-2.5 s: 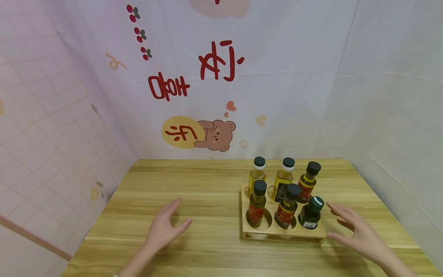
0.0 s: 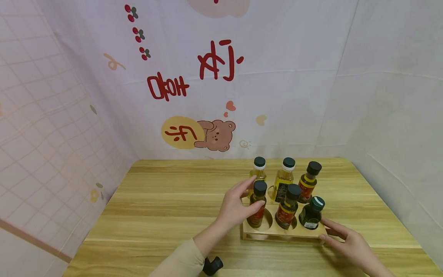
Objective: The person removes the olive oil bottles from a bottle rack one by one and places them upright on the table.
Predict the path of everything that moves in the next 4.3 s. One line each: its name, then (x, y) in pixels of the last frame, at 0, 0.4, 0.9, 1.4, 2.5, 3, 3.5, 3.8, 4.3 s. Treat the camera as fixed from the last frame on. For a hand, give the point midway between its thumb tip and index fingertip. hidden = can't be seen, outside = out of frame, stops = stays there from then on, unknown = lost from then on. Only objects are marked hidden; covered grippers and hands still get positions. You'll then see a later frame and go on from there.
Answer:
olive oil bottle with red label and black cap: (258, 206) (257, 206) (251, 197) (212, 184) (173, 175) stops
left hand: (262, 191) (263, 190) (251, 179) (213, 167) (169, 158) (165, 158) (163, 166) (166, 173) (187, 183)

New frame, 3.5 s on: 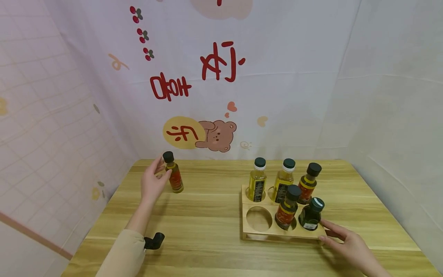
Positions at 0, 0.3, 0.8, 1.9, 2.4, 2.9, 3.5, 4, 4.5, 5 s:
olive oil bottle with red label and black cap: (288, 209) (288, 209) (288, 209) (288, 209) (288, 209) (288, 209) (288, 209) (289, 209) (290, 204) (269, 197)
left hand: (165, 165) (168, 172) (188, 182) (247, 203) (268, 206) (286, 203) (298, 198) (298, 194) (299, 189) (276, 179)

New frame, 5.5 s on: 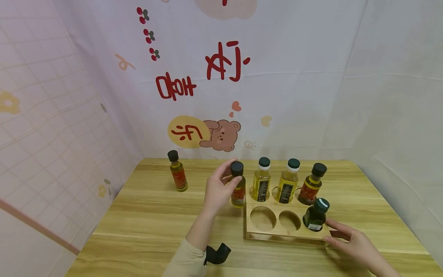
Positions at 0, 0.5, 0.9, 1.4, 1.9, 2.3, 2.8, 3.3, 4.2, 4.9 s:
olive oil bottle with red label and black cap: (238, 187) (207, 189) (185, 188) (175, 187) (171, 187) stops
left hand: (240, 169) (206, 171) (181, 170) (169, 169) (164, 170) (164, 171) (159, 173) (158, 180) (198, 196) (246, 210)

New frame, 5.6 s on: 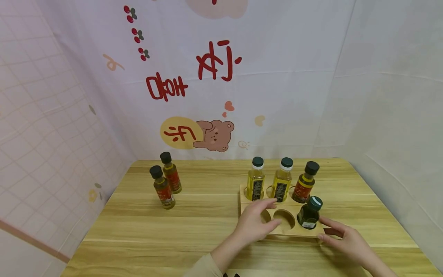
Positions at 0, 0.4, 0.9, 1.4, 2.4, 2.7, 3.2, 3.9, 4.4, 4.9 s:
small dark green olive oil bottle: (309, 214) (309, 214) (309, 214) (311, 214) (311, 213) (311, 209) (294, 205) (259, 196) (233, 192) (213, 196)
left hand: (281, 211) (299, 208) (317, 205) (319, 204) (320, 204) (319, 196) (299, 192) (261, 184) (233, 180) (212, 185)

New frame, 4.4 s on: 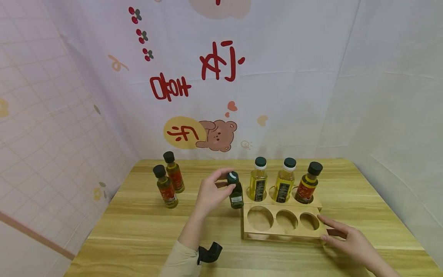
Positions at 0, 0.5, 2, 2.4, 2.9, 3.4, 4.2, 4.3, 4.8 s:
small dark green olive oil bottle: (235, 192) (216, 196) (162, 208) stops
left hand: (236, 179) (215, 184) (157, 196) (154, 197) (153, 197) (158, 187) (202, 179) (209, 179) (234, 174)

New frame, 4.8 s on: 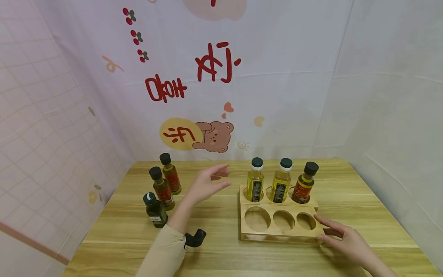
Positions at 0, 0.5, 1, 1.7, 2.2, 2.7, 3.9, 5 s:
clear yellow olive oil bottle with black label: (255, 182) (255, 182) (255, 182) (255, 182) (255, 182) (252, 172) (203, 175) (194, 175)
left hand: (231, 175) (248, 169) (258, 164) (260, 164) (261, 164) (254, 152) (203, 156) (192, 155)

